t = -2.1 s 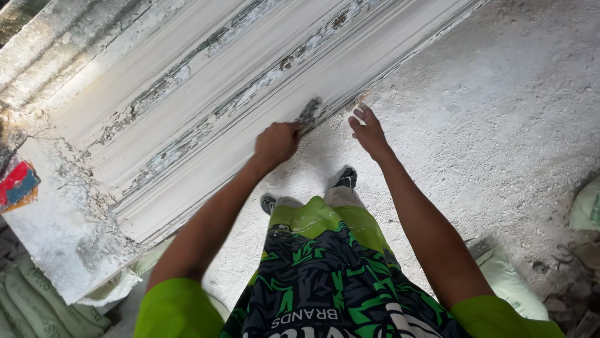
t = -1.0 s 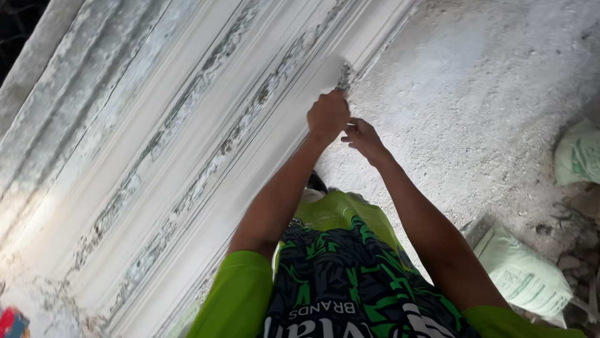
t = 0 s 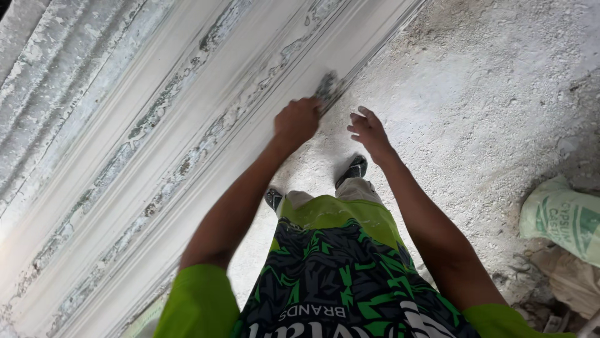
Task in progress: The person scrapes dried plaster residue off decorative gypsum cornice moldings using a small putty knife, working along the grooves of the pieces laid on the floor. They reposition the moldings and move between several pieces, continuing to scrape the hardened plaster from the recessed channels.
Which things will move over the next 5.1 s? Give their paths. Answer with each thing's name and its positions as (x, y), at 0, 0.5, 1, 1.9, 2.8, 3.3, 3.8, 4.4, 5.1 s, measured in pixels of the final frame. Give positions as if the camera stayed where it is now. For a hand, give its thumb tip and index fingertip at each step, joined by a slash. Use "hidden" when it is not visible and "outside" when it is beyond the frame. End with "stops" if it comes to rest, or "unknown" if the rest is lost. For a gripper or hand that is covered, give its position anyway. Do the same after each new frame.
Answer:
small putty knife with purple handle: (322, 92) (384, 22) outside outside outside outside outside outside outside
left hand: (318, 109)/(322, 106) (378, 39)/(378, 40) (419, 6)/(415, 9) outside outside outside outside outside outside
right hand: (351, 114)/(357, 104) (389, 86)/(386, 77) (428, 45)/(422, 41) outside outside outside outside outside outside

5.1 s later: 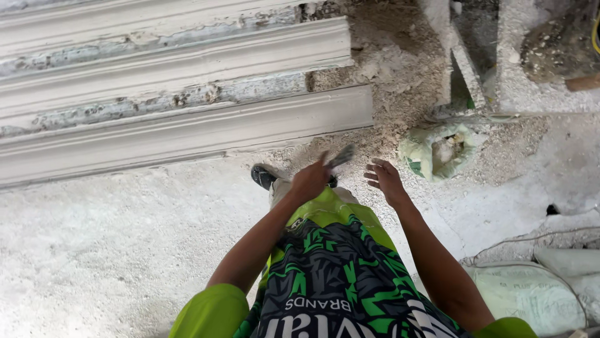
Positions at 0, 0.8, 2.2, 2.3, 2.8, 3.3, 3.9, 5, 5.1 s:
small putty knife with purple handle: (337, 159) (249, 201) (215, 216) (165, 246) (155, 261) (11, 248) outside outside outside
left hand: (331, 171)/(327, 149) (240, 192)/(252, 196) (215, 224)/(221, 208) (170, 246)/(164, 235) (151, 256)/(157, 254) (19, 246)/(21, 248) outside outside outside
right hand: (373, 160)/(368, 154) (343, 166)/(340, 163) (296, 210)/(298, 203) (270, 205)/(274, 198) (143, 208)/(144, 202) (54, 223)/(55, 220) outside outside outside

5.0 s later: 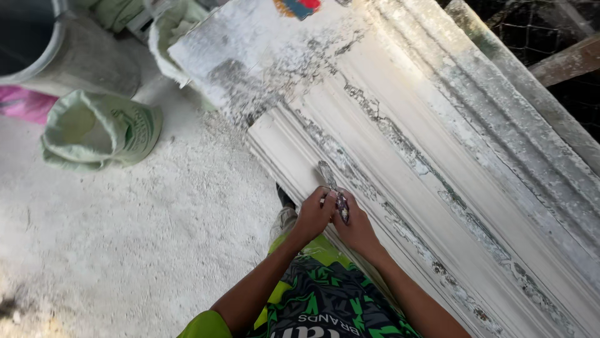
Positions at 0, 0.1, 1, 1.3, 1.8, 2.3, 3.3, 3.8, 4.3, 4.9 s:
small putty knife with purple handle: (333, 188) (346, 174) (387, 166) (355, 137) (362, 143) (350, 127) (336, 106) (337, 119) (354, 122) (422, 196)
left hand: (334, 194)/(334, 198) (343, 179)/(342, 188) (370, 165)/(371, 160) (336, 135)/(338, 129) (340, 134)/(342, 125) (333, 130)/(335, 120) (330, 110)/(334, 109) (335, 126)/(336, 118) (359, 133)/(361, 126) (424, 202)/(426, 195)
right hand: (333, 211)/(340, 190) (341, 197)/(355, 173) (390, 176)/(390, 161) (358, 142)/(357, 129) (362, 146)/(361, 134) (358, 135)/(355, 123) (345, 177)/(357, 156) (401, 264)/(426, 292) (404, 254)/(425, 282) (412, 274)/(431, 283)

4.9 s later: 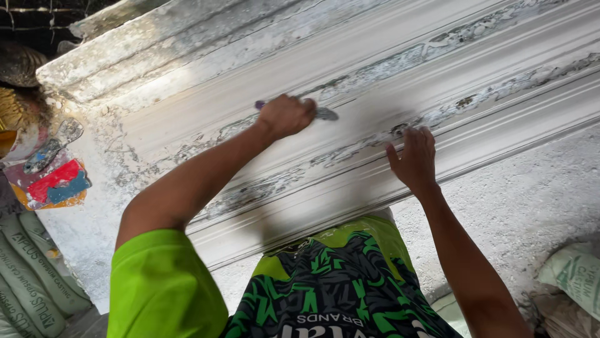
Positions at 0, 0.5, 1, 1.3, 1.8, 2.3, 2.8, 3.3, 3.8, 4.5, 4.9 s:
small putty knife with purple handle: (307, 111) (462, 42) (486, 33) (537, 18) outside outside outside outside outside outside outside
left hand: (313, 112)/(308, 104) (465, 45)/(457, 44) (487, 44)/(484, 32) (533, 23)/(529, 14) outside outside outside outside outside outside outside
right hand: (386, 144)/(403, 126) (489, 122)/(496, 108) (571, 108)/(575, 95) outside outside outside outside outside outside outside outside

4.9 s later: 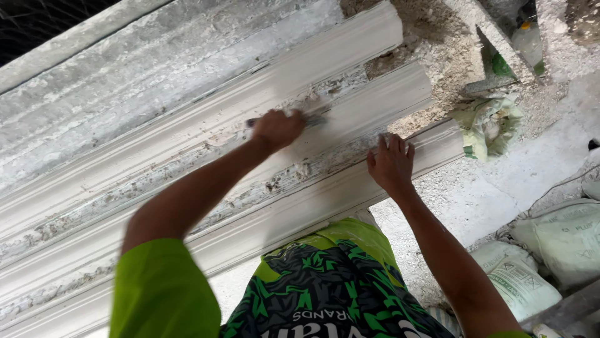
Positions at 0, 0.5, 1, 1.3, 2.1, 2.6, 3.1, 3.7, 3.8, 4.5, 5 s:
small putty knife with purple handle: (298, 120) (321, 110) (361, 92) (388, 54) (247, 191) (189, 287) (230, 333) outside outside outside outside
left hand: (301, 123)/(299, 111) (326, 110)/(333, 99) (362, 96)/(358, 91) (409, 63)/(404, 61) (261, 204)/(248, 197) (209, 292)/(194, 289) (247, 333)/(237, 331) outside outside outside outside
right hand: (370, 153)/(382, 135) (370, 151)/(383, 135) (369, 153)/(376, 139) (373, 150)/(376, 136) (321, 161)/(319, 150) (253, 229)/(249, 224) (255, 281)/(251, 276) outside outside outside outside

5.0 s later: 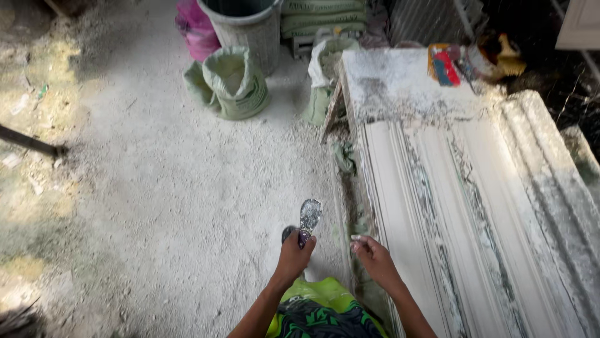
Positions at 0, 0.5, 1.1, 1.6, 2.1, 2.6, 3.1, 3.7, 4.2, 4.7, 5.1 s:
small putty knife with purple handle: (307, 221) (316, 141) (340, 182) (360, 162) (356, 157) (361, 162) (381, 172) (411, 167) (419, 174) (415, 165) (416, 155)
left hand: (314, 237)/(307, 243) (316, 154)/(319, 160) (345, 197)/(340, 196) (363, 175)/(359, 175) (359, 171)/(355, 169) (364, 176)/(359, 172) (386, 184)/(379, 173) (417, 184)/(403, 166) (428, 192)/(409, 177) (424, 190)/(406, 180) (426, 177)/(412, 169)
right hand: (355, 245)/(352, 239) (370, 201)/(366, 196) (381, 213)/(374, 208) (395, 205)/(390, 202) (397, 196)/(393, 192) (411, 201)/(408, 198) (431, 214)/(427, 210) (448, 209)/(462, 203) (452, 208)/(462, 205) (450, 211)/(461, 211) (453, 206)/(464, 205)

